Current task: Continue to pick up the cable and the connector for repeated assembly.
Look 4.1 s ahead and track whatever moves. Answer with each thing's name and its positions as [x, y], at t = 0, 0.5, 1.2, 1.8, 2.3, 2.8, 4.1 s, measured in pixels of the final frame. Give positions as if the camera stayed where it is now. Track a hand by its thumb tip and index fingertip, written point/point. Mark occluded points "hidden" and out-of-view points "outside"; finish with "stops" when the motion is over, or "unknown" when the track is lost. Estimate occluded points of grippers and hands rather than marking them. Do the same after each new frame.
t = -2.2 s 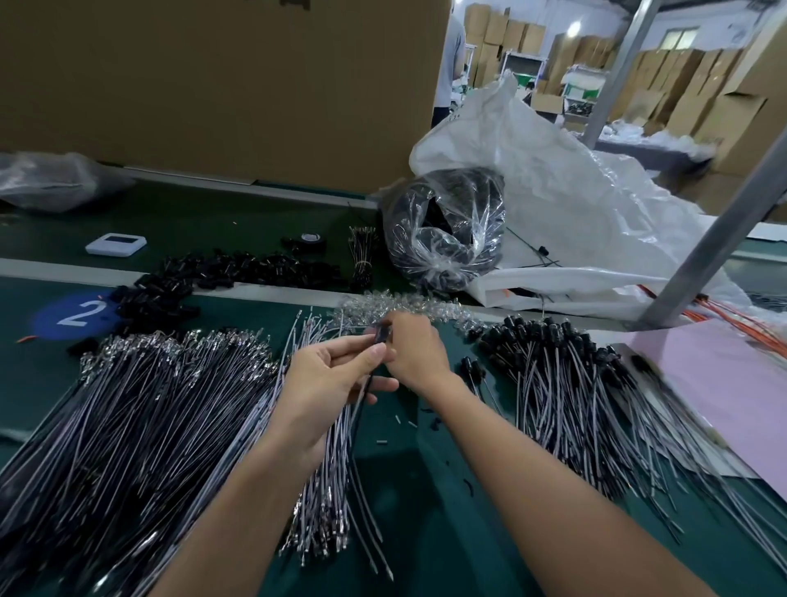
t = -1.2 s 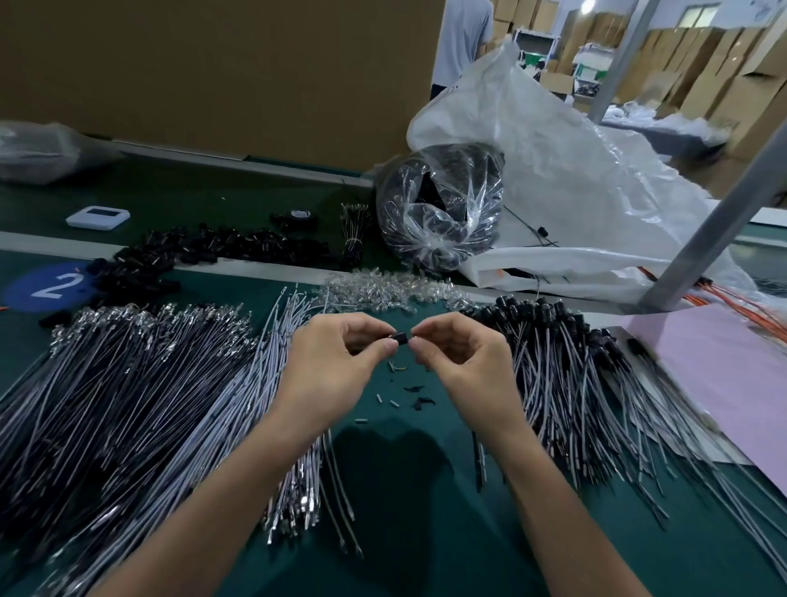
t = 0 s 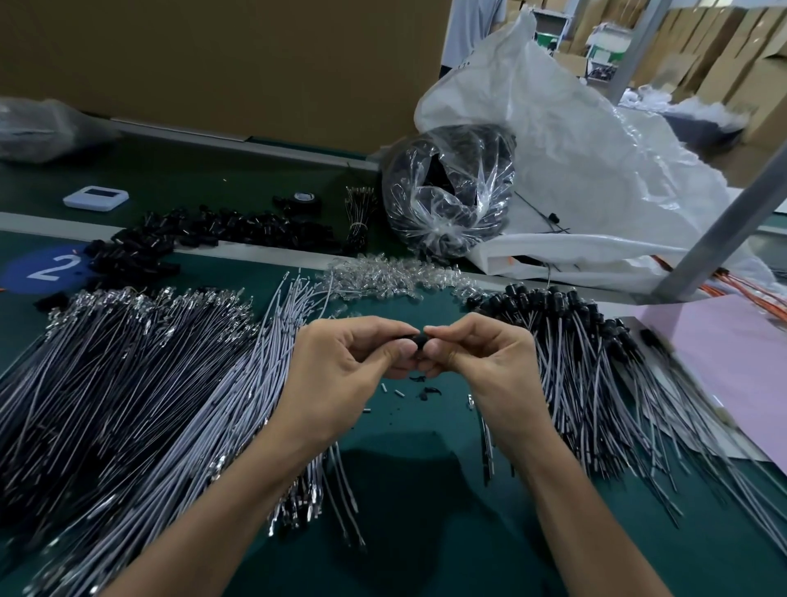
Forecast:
wire pair with black connector: [417, 341] [458, 308] hidden hidden hidden hidden hidden
grey wire: hidden hidden hidden [340, 358] [362, 316] [356, 297] [378, 292]
black wire: hidden hidden hidden hidden [255, 300] [289, 330] [378, 306]
left hand: [410, 347]/[420, 331] [367, 278]/[400, 279] [206, 361]/[191, 341] [173, 368]/[185, 355] [241, 321]/[250, 320] [321, 322]/[335, 318] [303, 241]/[297, 242]
right hand: [420, 350]/[425, 341] [543, 291]/[526, 285] [466, 296]/[457, 287] [337, 378]/[343, 405] [350, 327]/[339, 335] [369, 314]/[365, 295] [395, 315]/[390, 306]

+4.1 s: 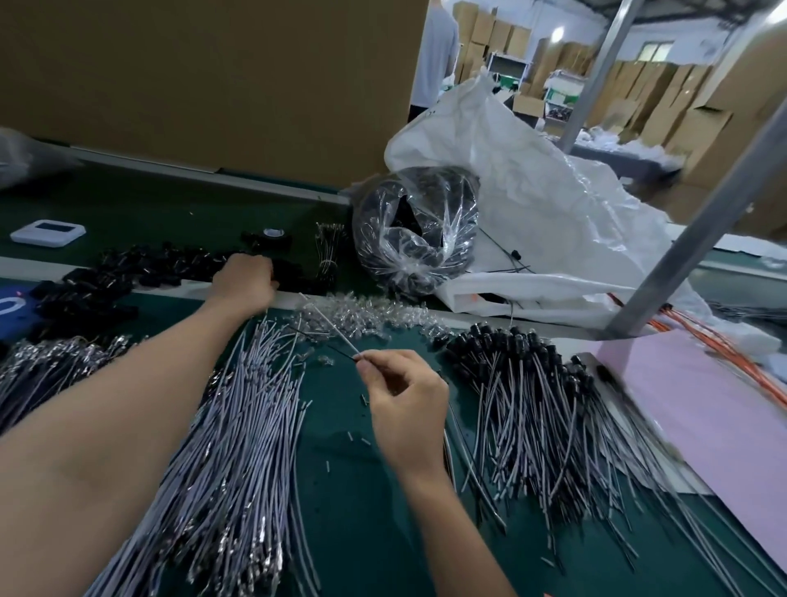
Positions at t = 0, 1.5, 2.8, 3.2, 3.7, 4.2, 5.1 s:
black connector: hidden [267, 329] [305, 355] [316, 357] [318, 361] stops
grey wire: [344, 338] [358, 323] [324, 352] [328, 348] [333, 340] [338, 335] [331, 333]
left hand: [271, 280]/[265, 280] [270, 342]/[272, 318] [311, 367]/[316, 342] [318, 370]/[316, 348] [324, 373]/[320, 348] [325, 375]/[322, 350] [317, 353]/[321, 344]
right hand: [362, 362]/[357, 353] [386, 349]/[381, 342] [347, 369]/[340, 366] [351, 366]/[345, 363] [354, 361]/[345, 368] [360, 357]/[350, 371] [357, 355]/[353, 355]

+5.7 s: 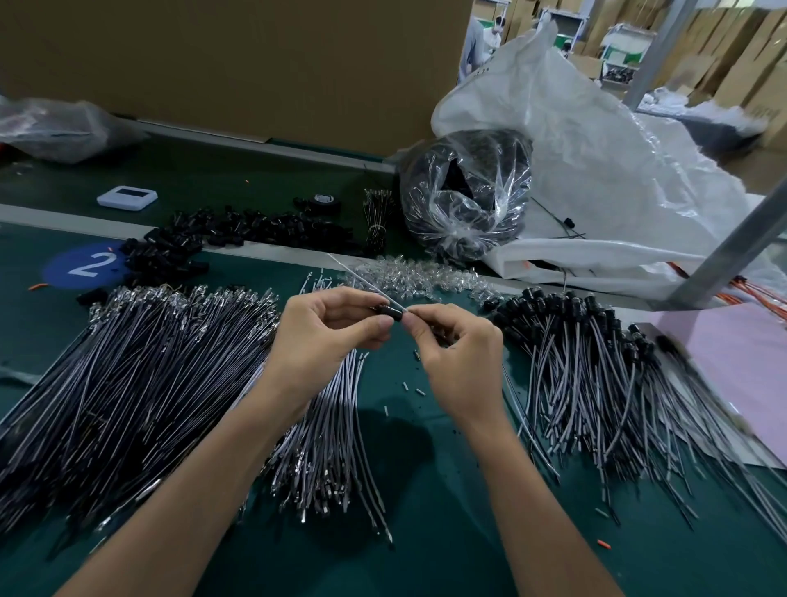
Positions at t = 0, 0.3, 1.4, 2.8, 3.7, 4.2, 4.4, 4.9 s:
black connector: [390, 311] [391, 313] [359, 292] [373, 300] [367, 299] [383, 314] [391, 321] [402, 322]
grey wire: [381, 293] [386, 286] [430, 297] [409, 313] [416, 302] [395, 318] [375, 317] [384, 316]
black wire: [407, 318] [406, 318] [418, 313] [409, 314] [414, 327] [401, 323] [372, 317] [384, 318]
left hand: [390, 325]/[387, 305] [393, 325]/[392, 310] [362, 303]/[359, 290] [377, 312]/[372, 296] [368, 312]/[366, 295] [386, 323]/[381, 307] [392, 334]/[389, 316] [376, 304]/[388, 310]
right hand: [407, 315]/[403, 310] [403, 313]/[405, 309] [468, 304]/[460, 298] [429, 315]/[424, 310] [428, 319]/[416, 289] [403, 325]/[399, 318] stops

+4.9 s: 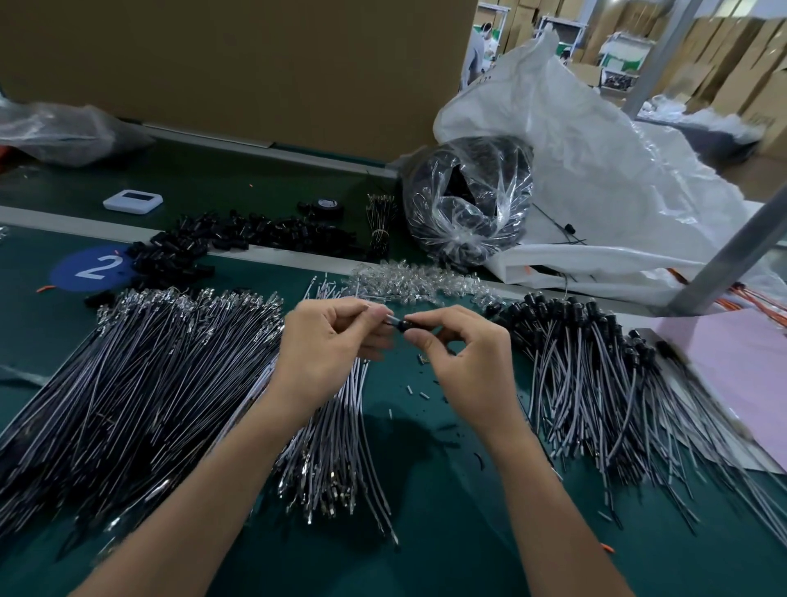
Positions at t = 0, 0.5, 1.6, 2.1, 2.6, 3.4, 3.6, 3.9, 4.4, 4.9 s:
black connector: [407, 326] [504, 286] [396, 324] [383, 319] [383, 319] [380, 326] [379, 326] [384, 327] [397, 305] [398, 297]
grey wire: [390, 320] [424, 295] [405, 367] [404, 364] [402, 367] [400, 368] [401, 363] [403, 355] [405, 342] [387, 346]
black wire: [390, 322] [424, 296] [421, 384] [415, 376] [413, 376] [412, 381] [411, 373] [410, 363] [408, 345] [388, 349]
left hand: [382, 308]/[394, 314] [336, 301]/[354, 290] [396, 307]/[398, 296] [381, 301]/[376, 292] [380, 303]/[371, 293] [375, 302]/[372, 291] [379, 311]/[374, 307] [384, 316]/[374, 316] [413, 332]/[416, 308] [412, 315]/[419, 289]
right hand: [408, 331]/[407, 318] [498, 289]/[489, 281] [387, 336]/[380, 348] [387, 334]/[385, 334] [389, 334]/[387, 341] [388, 341]/[389, 345] [377, 343]/[381, 337] [381, 340]/[380, 329] [394, 327]/[390, 327] [389, 330]/[382, 319]

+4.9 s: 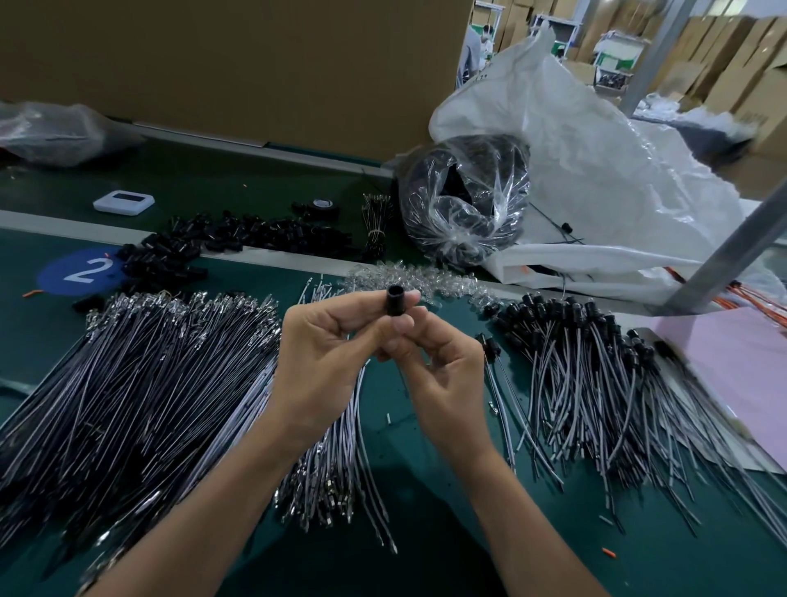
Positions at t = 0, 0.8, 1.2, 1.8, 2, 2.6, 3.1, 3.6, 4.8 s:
black connector: [395, 300] [379, 307] [391, 315] [408, 336] [411, 336] [412, 349] [425, 348] [770, 259] hidden
grey wire: [384, 350] [354, 357] hidden hidden hidden hidden hidden outside hidden
black wire: [385, 353] [354, 360] hidden hidden hidden hidden hidden outside hidden
left hand: [410, 319]/[416, 292] [376, 308]/[385, 308] [393, 326]/[393, 319] [408, 357]/[416, 334] [412, 353]/[414, 334] [410, 364]/[421, 342] [426, 365]/[433, 340] [275, 246]/[311, 263] [346, 360]/[344, 333]
right hand: [386, 334]/[379, 323] [433, 300]/[434, 310] [415, 308]/[415, 299] [419, 329]/[414, 318] [421, 333]/[416, 318] [427, 350]/[425, 345] [424, 347]/[430, 340] [759, 234]/[736, 232] [360, 386]/[365, 408]

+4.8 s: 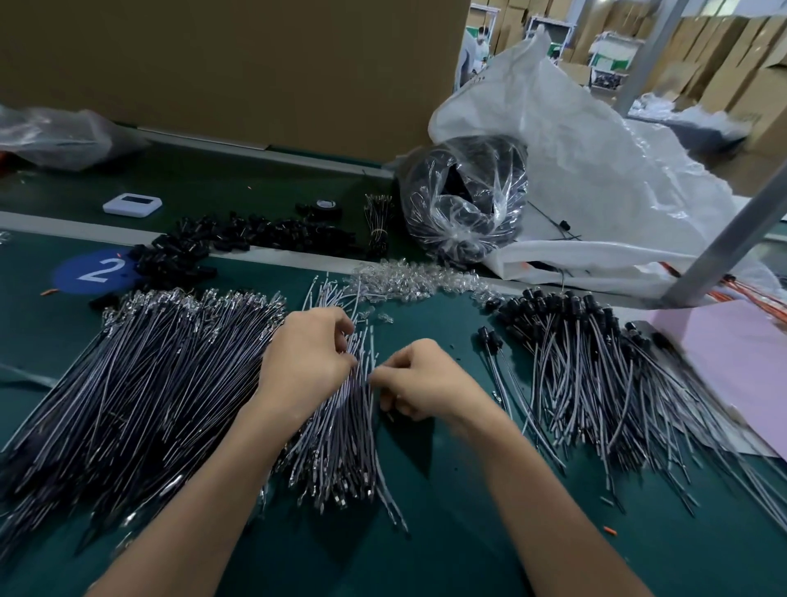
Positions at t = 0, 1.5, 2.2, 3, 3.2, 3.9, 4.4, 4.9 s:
grey wire: [373, 373] [429, 323] [438, 338] [422, 324] [412, 332] [442, 308] [414, 317] [420, 314]
black wire: hidden hidden [431, 373] [424, 329] [415, 337] [437, 314] [406, 326] [410, 327]
black connector: hidden hidden hidden hidden hidden [379, 255] [371, 299] [387, 310]
left hand: [354, 353]/[352, 327] [304, 293]/[313, 292] [403, 375]/[437, 371] [328, 246]/[319, 246] [312, 247]/[314, 255] [373, 263]/[382, 258] [365, 294]/[370, 288] [394, 312]/[386, 303]
right hand: [368, 377]/[374, 398] [426, 326]/[424, 333] [425, 323]/[417, 325] [432, 338]/[426, 329] [426, 343]/[422, 332] [448, 324]/[446, 318] [423, 334]/[421, 326] [423, 329]/[421, 321]

